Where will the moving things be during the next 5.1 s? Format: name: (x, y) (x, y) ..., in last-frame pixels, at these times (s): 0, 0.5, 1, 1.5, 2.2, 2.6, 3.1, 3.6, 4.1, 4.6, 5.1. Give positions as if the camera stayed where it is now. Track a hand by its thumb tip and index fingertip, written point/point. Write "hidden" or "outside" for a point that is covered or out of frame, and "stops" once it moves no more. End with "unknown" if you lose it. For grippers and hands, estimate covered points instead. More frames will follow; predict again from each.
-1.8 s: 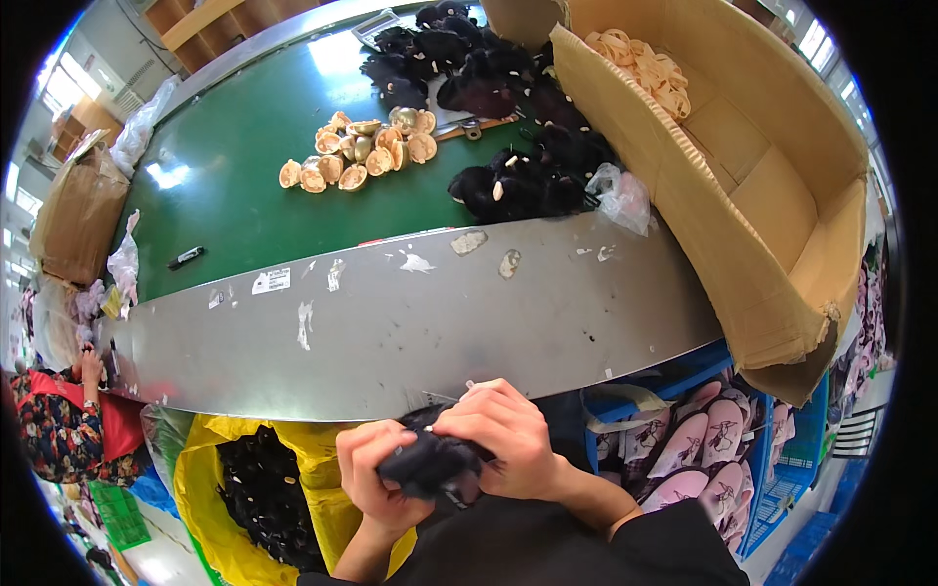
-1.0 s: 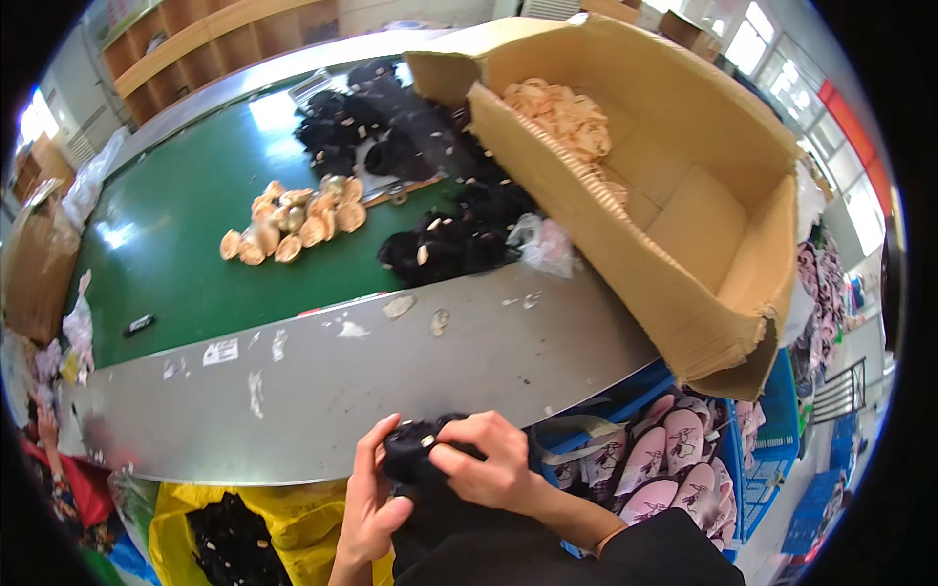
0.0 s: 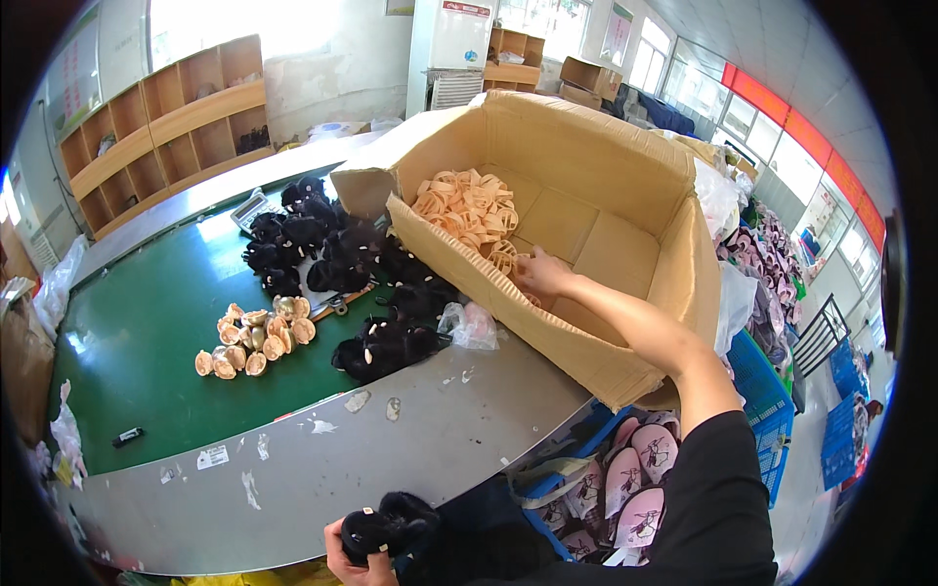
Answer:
black furry plush toy: (387, 529) (368, 527) (392, 529) (382, 546) (381, 558) (385, 548) (386, 553) (359, 522) (355, 512) (370, 502) (373, 495)
beige slotted plastic cap: hidden hidden (519, 216) (394, 523) (393, 539) (397, 536) (405, 541) (378, 537) (380, 517) (394, 508) hidden
left hand: (379, 541)/(365, 516) (377, 540)/(346, 522) (390, 541)/(368, 526) (405, 544)/(387, 528) (407, 552)/(384, 534) (415, 546)/(385, 528) (406, 549)/(388, 535) (364, 525)/(360, 525) (360, 529)/(354, 530) (384, 514)/(372, 518) (386, 508)/(378, 508)
right hand: (512, 278)/(517, 263) (511, 276)/(521, 263) (516, 223)/(521, 201) (406, 547)/(377, 509) (410, 558)/(370, 528) (370, 507)/(387, 518) (373, 487)/(398, 525) (369, 536)/(388, 519) (367, 523)/(408, 515) (388, 484)/(377, 484) (387, 489)/(383, 492)

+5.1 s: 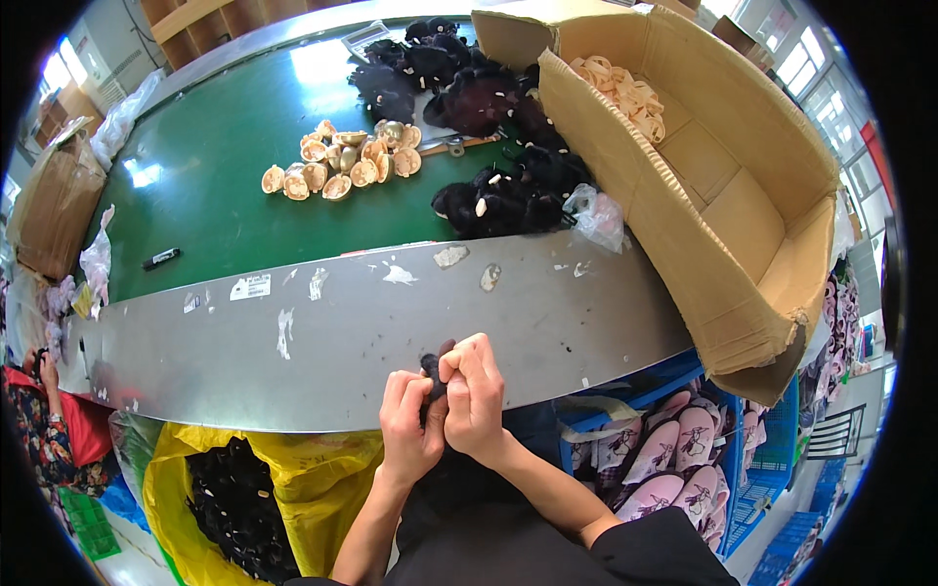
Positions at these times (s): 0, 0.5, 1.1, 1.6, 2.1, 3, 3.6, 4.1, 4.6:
black furry plush toy: (435, 375) (426, 372) (475, 322) (473, 345) (456, 353) hidden hidden hidden hidden
gold plastic doll face shell: (383, 167) (383, 167) (383, 167) (383, 167) (383, 167) (383, 167) (383, 167) (439, 155) hidden
left hand: (441, 394)/(433, 391) (432, 385)/(424, 387) (472, 340)/(467, 346) (458, 348)/(450, 344) (451, 389)/(439, 390) (357, 438)/(354, 435) (370, 400)/(371, 399) (377, 402)/(376, 401) (377, 414)/(374, 401)
right hand: (457, 374)/(450, 376) (450, 361)/(446, 368) (511, 304)/(500, 303) (474, 351)/(508, 321) (469, 356)/(485, 316) (292, 491)/(260, 466) (401, 171)/(415, 160) (447, 149)/(439, 154) (496, 195)/(504, 186)

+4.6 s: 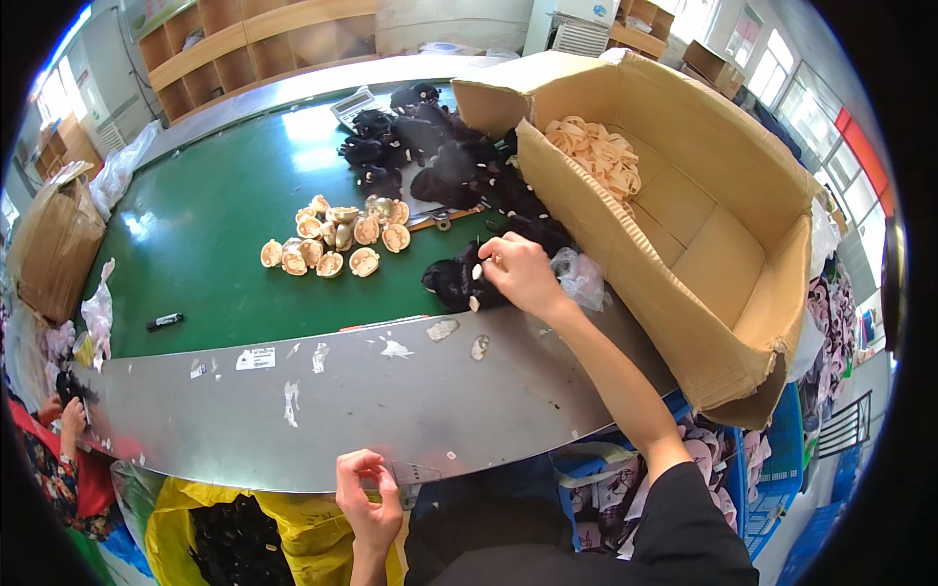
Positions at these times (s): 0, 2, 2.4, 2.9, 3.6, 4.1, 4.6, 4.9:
black furry plush toy: (481, 278) (449, 472) (441, 484) (447, 479) (461, 450) (443, 478) (444, 503) (446, 504)
gold plastic doll face shell: hidden (505, 467) (495, 475) (497, 475) (496, 480) (497, 497) (497, 479) (504, 474)
left hand: (382, 473)/(379, 462) (450, 482)/(441, 468) (441, 492)/(427, 468) (430, 487)/(419, 447) (421, 508)/(422, 473) (448, 496)/(435, 459) (420, 485)/(434, 466) (410, 494)/(434, 472)
right hand: (482, 267)/(489, 257) (472, 472)/(470, 457) (467, 479)/(460, 468) (486, 449)/(483, 468) (495, 449)/(489, 469) (499, 474)/(484, 477) (460, 478)/(466, 479) (465, 472)/(474, 479)

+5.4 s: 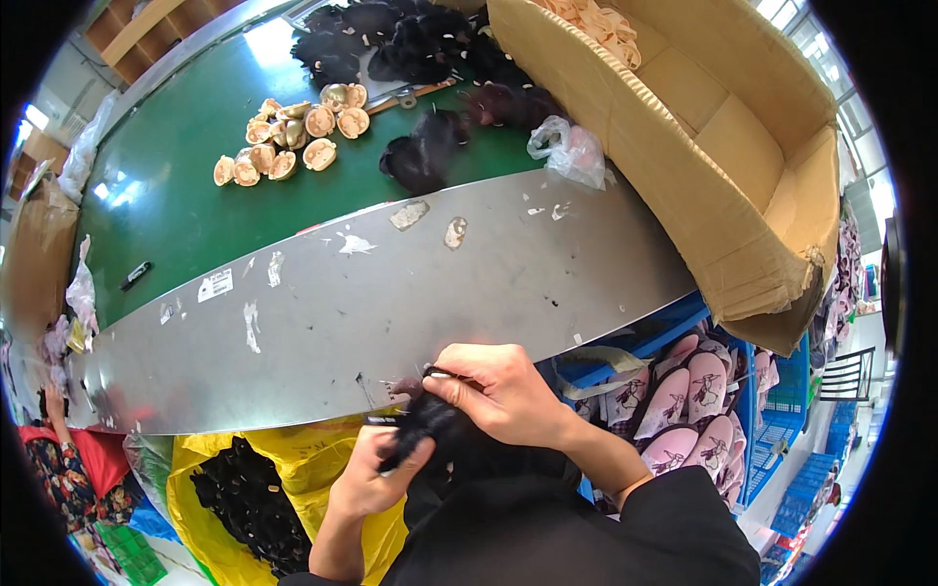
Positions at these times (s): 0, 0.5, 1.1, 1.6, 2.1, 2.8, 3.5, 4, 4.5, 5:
black furry plush toy: (429, 422) (386, 401) (354, 412) (359, 410) (370, 413) (380, 410) (420, 426) (394, 400) (398, 396) (405, 393)
gold plastic doll face shell: hidden hidden (419, 405) (424, 407) (428, 408) (416, 404) (443, 381) (437, 407) (438, 399) (444, 396)
left hand: (428, 440)/(427, 439) (423, 407)/(412, 386) (372, 407)/(359, 372) (377, 416)/(367, 387) (392, 424)/(385, 405) (388, 423)/(400, 417) (434, 463)/(435, 404) (417, 412)/(410, 386) (407, 407)/(410, 384) (414, 401)/(417, 378)
right hand: (431, 383)/(444, 383) (416, 372)/(421, 365) (394, 408)/(384, 380) (398, 413)/(396, 386) (402, 408)/(406, 383) (392, 434)/(383, 382) (433, 401)/(419, 369) (439, 404)/(422, 372) (431, 402)/(431, 366) (427, 411)/(438, 364)

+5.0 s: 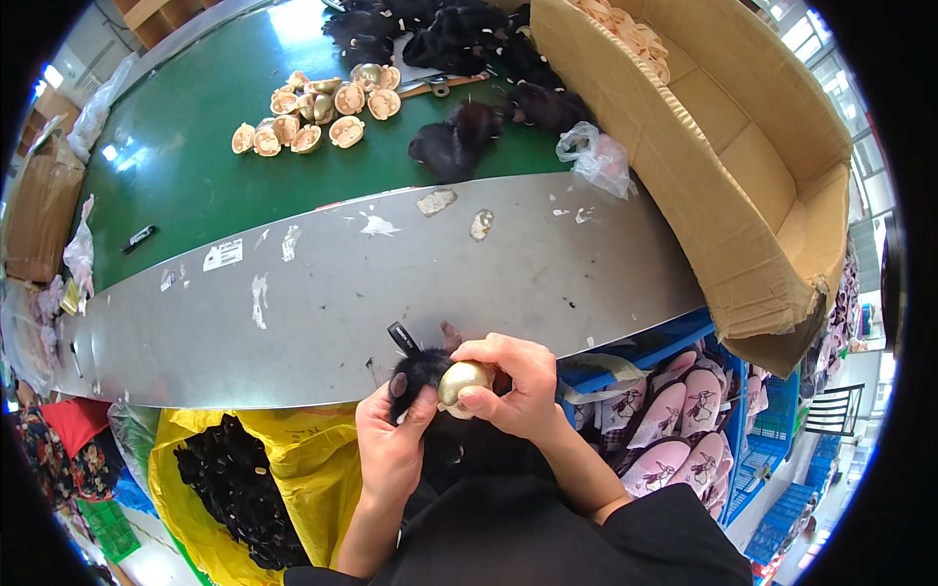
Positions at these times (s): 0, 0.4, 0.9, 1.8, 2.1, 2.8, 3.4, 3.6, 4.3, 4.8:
black furry plush toy: (424, 381) (433, 385) (440, 388) (452, 436) (456, 440) (460, 469) (403, 432) (398, 430) (426, 378) (443, 378)
gold plastic doll face shell: (465, 387) (471, 379) (465, 406) (478, 458) (468, 470) hidden hidden hidden hidden hidden
left hand: (431, 390)/(436, 367) (452, 404)/(427, 401) (448, 412)/(429, 396) (456, 456)/(437, 441) (459, 484)/(443, 435) (458, 507)/(431, 464) (424, 442)/(375, 446) (388, 436)/(369, 440) (433, 409)/(390, 339) (430, 401)/(398, 329)
right hand: (448, 401)/(460, 354) (438, 387)/(461, 341) (481, 427)/(455, 359) (497, 483)/(450, 428) (475, 494)/(470, 451) (474, 471)/(473, 473) (413, 433)/(431, 422) (398, 460)/(416, 429) (455, 402)/(447, 396) (776, 9)/(762, 0)

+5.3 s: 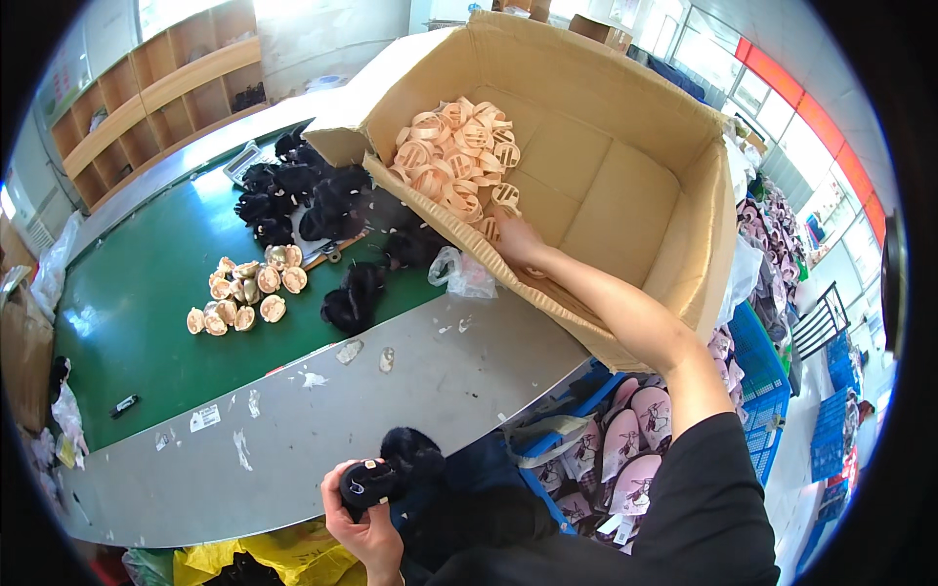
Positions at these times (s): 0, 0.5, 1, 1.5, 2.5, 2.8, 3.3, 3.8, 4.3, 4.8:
black furry plush toy: (387, 472) (382, 489) (393, 485) (397, 482) (402, 481) (389, 498) (373, 525) (354, 526) (340, 516) (331, 494)
beige slotted plastic cap: hidden (479, 194) (471, 202) (466, 208) (446, 289) (426, 491) (408, 518) (385, 514) (362, 508) (346, 512)
large open cardboard box: (564, 183) (563, 187) (563, 186) (571, 191) (538, 214) stops
left hand: (381, 489)/(355, 465) (376, 516)/(360, 490) (388, 507)/(368, 483) (385, 504)/(369, 475) (393, 496)/(384, 478) (393, 511)/(387, 497) (394, 519)/(395, 508) (386, 513)/(358, 501) (350, 501)/(333, 498) (326, 499)/(329, 500)
right hand: (482, 240)/(491, 217) (478, 205)/(479, 185) (457, 212)/(465, 190) (455, 208)/(454, 203) (437, 286)/(428, 251) (386, 456)/(385, 468) (348, 511)/(352, 488) (325, 497)/(353, 493) (326, 460)/(354, 492) (337, 525)/(368, 500)

